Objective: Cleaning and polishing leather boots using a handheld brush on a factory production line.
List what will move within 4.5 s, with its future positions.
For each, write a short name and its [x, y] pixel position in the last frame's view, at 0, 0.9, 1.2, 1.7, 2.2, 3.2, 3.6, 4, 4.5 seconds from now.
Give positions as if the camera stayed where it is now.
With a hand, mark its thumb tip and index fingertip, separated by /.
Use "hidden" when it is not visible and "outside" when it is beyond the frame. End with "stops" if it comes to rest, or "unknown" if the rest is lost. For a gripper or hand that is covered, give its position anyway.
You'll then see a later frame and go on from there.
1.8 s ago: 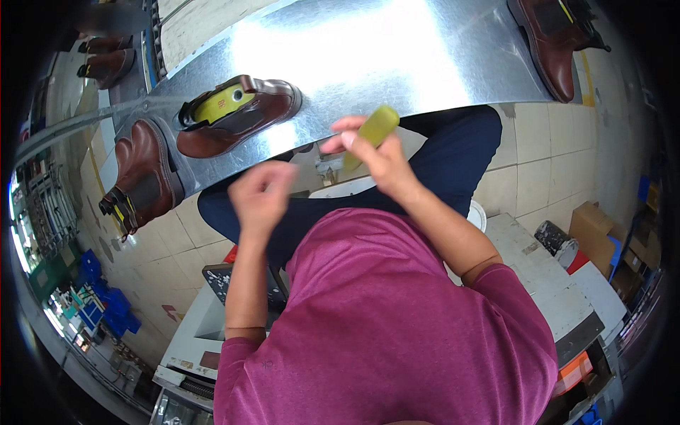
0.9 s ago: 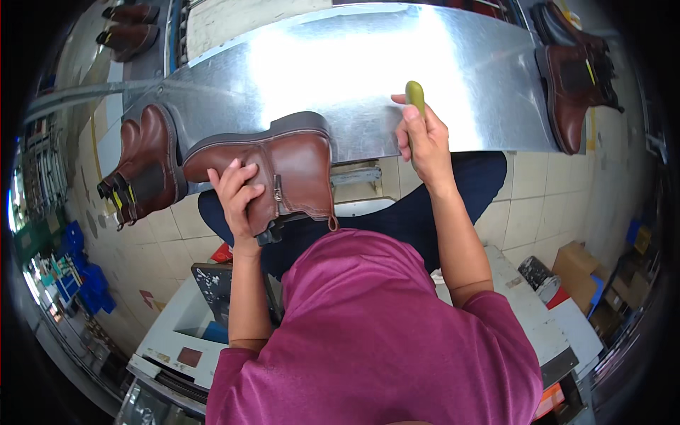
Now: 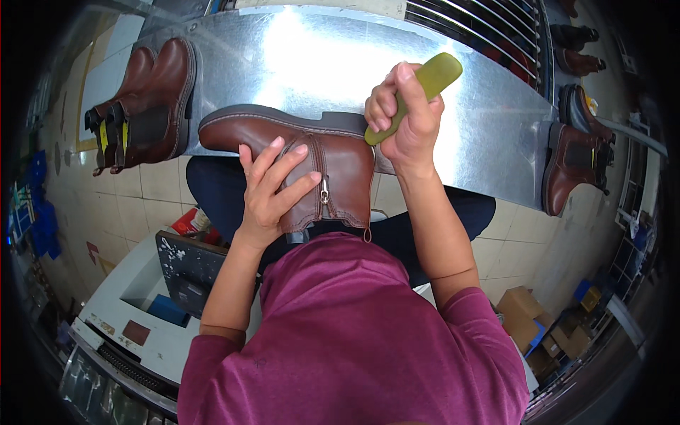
brown leather ankle boot: [303, 165] [303, 153] [306, 149] [304, 151] [320, 119] [301, 149] stops
olive-green stick tool: [412, 98] [362, 62] [407, 73] [357, 63] [409, 104] [366, 149] [363, 138] [384, 148] [364, 136]
left hand: [307, 191]/[316, 175] [314, 179]/[315, 153] [309, 168]/[313, 146] [313, 181]/[316, 158] [282, 160]/[303, 102] [173, 151]/[276, 138] [183, 160]/[286, 140] [181, 160]/[280, 144] [185, 160]/[287, 139]
right hand: [404, 70]/[390, 74] [350, 33]/[343, 44] [409, 36]/[384, 44] [323, 49]/[320, 59] [398, 78]/[381, 84] [355, 156]/[363, 153] [354, 148]/[362, 145] [355, 148]/[354, 150] [351, 145]/[358, 143]

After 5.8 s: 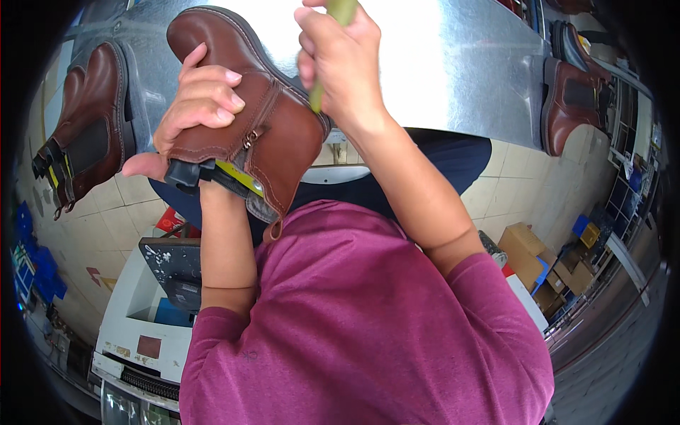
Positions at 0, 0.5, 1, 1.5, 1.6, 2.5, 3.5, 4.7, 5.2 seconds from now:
brown leather ankle boot: [253, 117] [258, 105] [265, 91] [278, 54] [279, 47] [281, 68] [384, 46] [542, 68] [588, 140]
olive-green stick tool: [330, 45] [419, 63] [383, 61] [419, 62] [418, 63] [421, 67] [453, 140] [244, 62] [293, 57]
left hand: [120, 182]/[222, 118] [116, 152]/[226, 84] [116, 127]/[231, 58] [127, 55]/[239, 11] [135, 41]/[240, 2] [270, 122]/[246, 81] [334, 68]/[329, 50] [263, 74]/[267, 82] [279, 81]/[296, 93]
right hand: [301, 6]/[308, 0] [411, 28]/[408, 28] [374, 29]/[369, 31] [405, 43]/[404, 35] [405, 43]/[404, 34] [408, 45]/[406, 37] [476, 119]/[444, 107] [512, 63]/[543, 64] [529, 79]/[541, 73]

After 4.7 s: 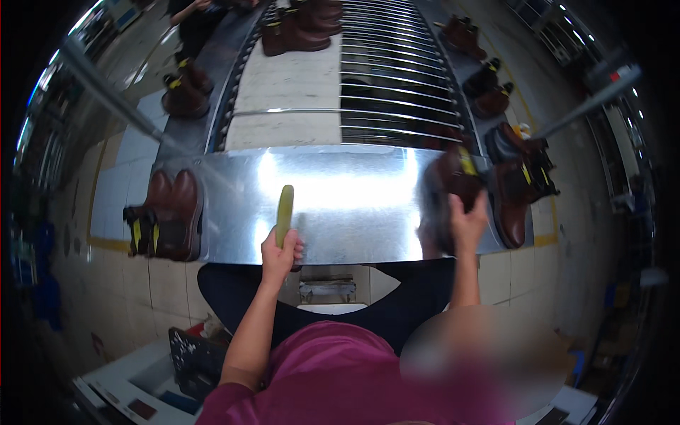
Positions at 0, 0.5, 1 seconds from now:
brown leather ankle boot: [457, 189] [475, 216] [475, 216]
olive-green stick tool: [284, 218] [312, 219] [392, 203]
left hand: [294, 228]/[297, 234] [303, 232]/[313, 242] [192, 250]/[177, 252]
right hand: [454, 195]/[480, 183] [464, 202]/[475, 192] [377, 196]/[372, 203]

